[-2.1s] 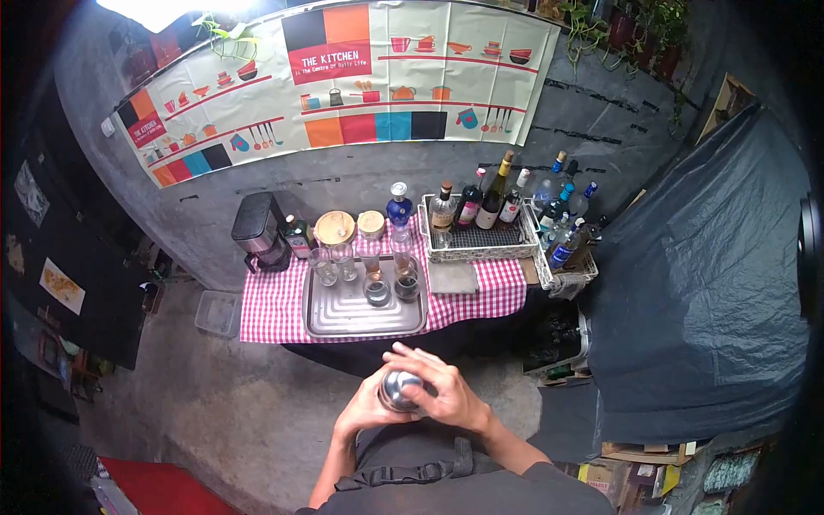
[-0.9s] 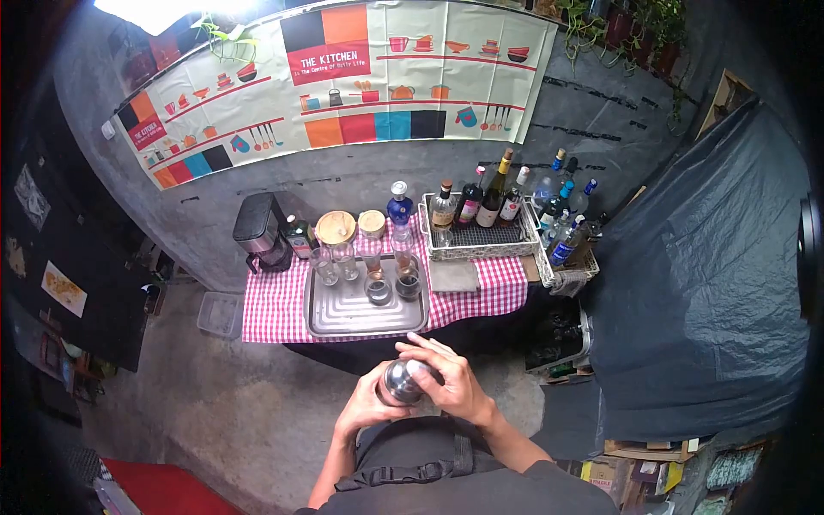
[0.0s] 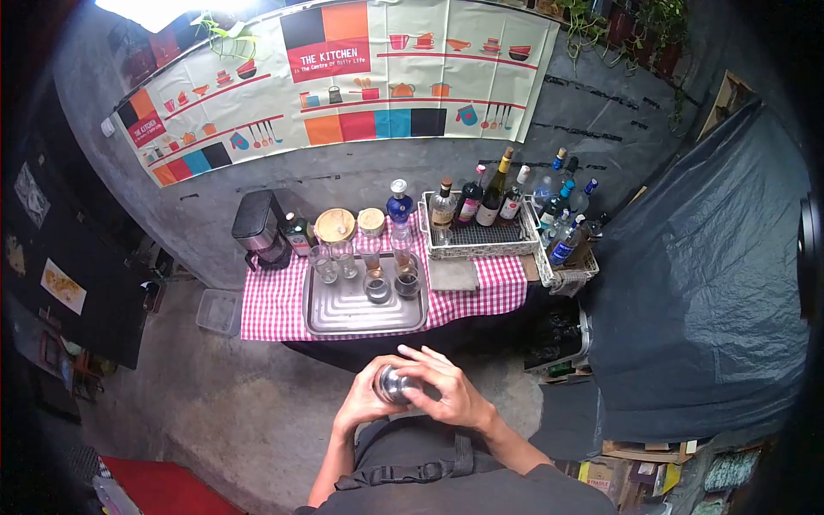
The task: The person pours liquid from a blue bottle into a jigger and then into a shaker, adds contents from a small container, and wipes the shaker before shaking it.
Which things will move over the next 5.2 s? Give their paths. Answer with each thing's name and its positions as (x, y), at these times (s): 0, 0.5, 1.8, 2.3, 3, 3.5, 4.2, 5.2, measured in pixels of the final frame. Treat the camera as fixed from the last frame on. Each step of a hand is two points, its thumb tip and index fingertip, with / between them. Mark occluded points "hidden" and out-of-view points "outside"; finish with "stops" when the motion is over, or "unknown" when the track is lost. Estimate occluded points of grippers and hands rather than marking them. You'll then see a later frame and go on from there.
stainless steel cocktail shaker: (394, 385) (401, 382) (391, 380) (400, 385) (396, 388) (395, 378) (395, 382) (366, 384)
left hand: (412, 407)/(403, 362) (413, 411)/(407, 363) (401, 404)/(392, 358) (414, 412)/(408, 367) (412, 414)/(406, 367) (407, 405)/(396, 359) (410, 412)/(403, 367) (384, 416)/(380, 369)
right hand: (408, 390)/(399, 366) (406, 375)/(400, 351) (407, 384)/(403, 358) (403, 390)/(397, 361) (402, 390)/(397, 362) (408, 376)/(405, 349) (402, 376)/(401, 352) (364, 381)/(359, 358)

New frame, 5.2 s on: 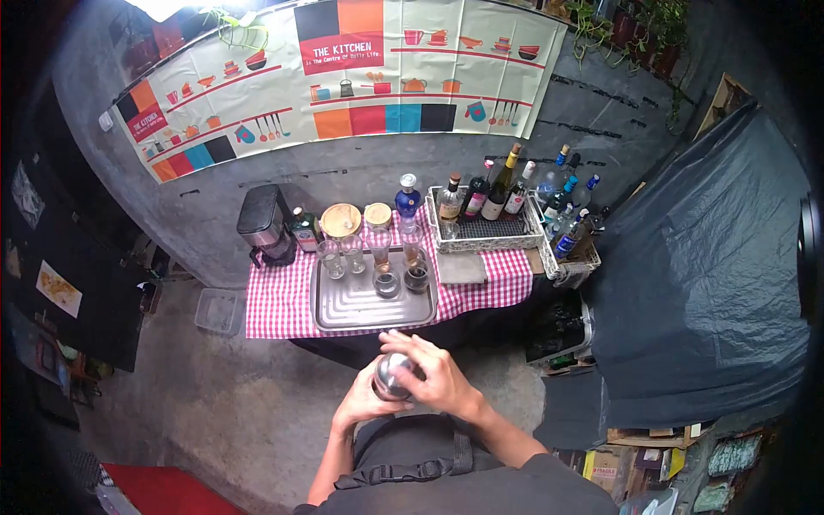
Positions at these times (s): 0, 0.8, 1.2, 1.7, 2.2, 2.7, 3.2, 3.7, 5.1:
stainless steel cocktail shaker: (394, 377) (352, 379) (346, 387) (355, 378) (395, 369) (428, 381) (406, 380) (349, 373) (342, 354)
left hand: (411, 408)/(404, 361) (372, 403)/(370, 362) (363, 408)/(364, 366) (370, 406)/(363, 363) (416, 400)/(400, 359) (443, 392)/(426, 360) (425, 393)/(409, 360) (370, 402)/(360, 362) (358, 382)/(351, 340)
right hand: (396, 374)/(388, 350) (338, 381)/(337, 359) (336, 393)/(331, 373) (361, 386)/(360, 358) (394, 368)/(389, 339) (428, 393)/(415, 369) (415, 388)/(401, 363) (342, 367)/(338, 338) (348, 348)/(349, 325)

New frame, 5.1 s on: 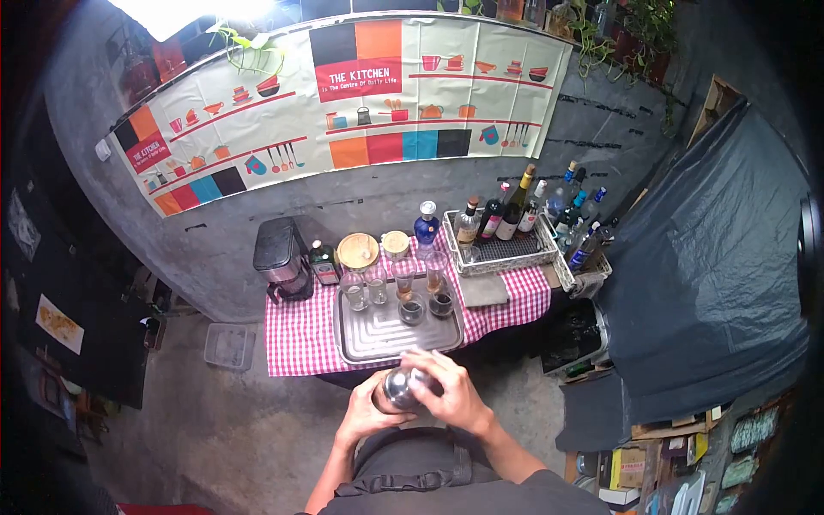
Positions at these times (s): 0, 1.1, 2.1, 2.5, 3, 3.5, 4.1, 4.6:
stainless steel cocktail shaker: (399, 391) (431, 385) (416, 395) (417, 395) (419, 390) (426, 382) stops
left hand: (413, 416)/(401, 375) (442, 400)/(427, 366) (435, 409)/(415, 375) (436, 411)/(417, 373) (435, 409)/(416, 371) (446, 410)/(426, 370) (441, 407)/(421, 370) (448, 411)/(428, 372)
right hand: (411, 386)/(408, 362) (445, 387)/(434, 370) (423, 398)/(409, 384) (424, 399)/(409, 381) (439, 385)/(427, 372) (430, 366)/(418, 348) (440, 376)/(428, 361) (431, 370)/(420, 349)

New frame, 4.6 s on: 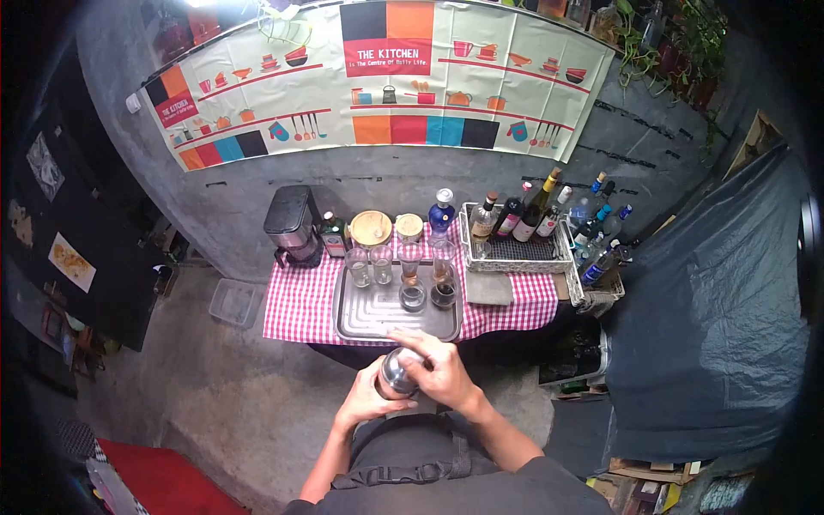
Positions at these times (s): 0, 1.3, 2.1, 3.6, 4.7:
stainless steel cocktail shaker: (399, 375) (369, 381) (335, 374) (404, 359) (427, 366)
left hand: (416, 405)/(406, 361) (389, 405)/(382, 365) (350, 400)/(347, 360) (425, 377)/(408, 342) (448, 380)/(422, 348)
right hand: (401, 360)/(395, 336) (381, 385)/(369, 368) (346, 372)/(341, 352) (417, 366)/(402, 352) (443, 368)/(421, 347)

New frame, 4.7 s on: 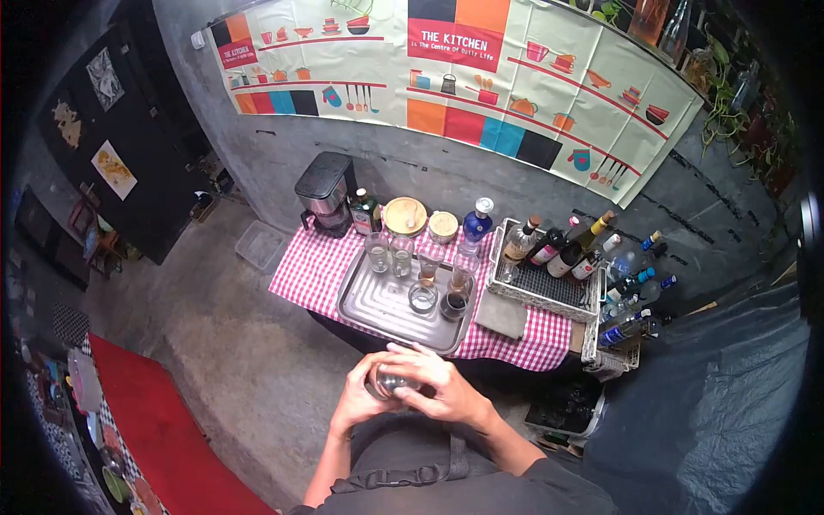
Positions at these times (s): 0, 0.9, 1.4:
stainless steel cocktail shaker: (390, 381) (323, 349) (285, 342)
left hand: (409, 401)/(397, 360) (340, 383)/(340, 341) (298, 369)/(308, 336)
right hand: (400, 392)/(385, 363) (322, 339)/(319, 312) (271, 341)/(269, 313)

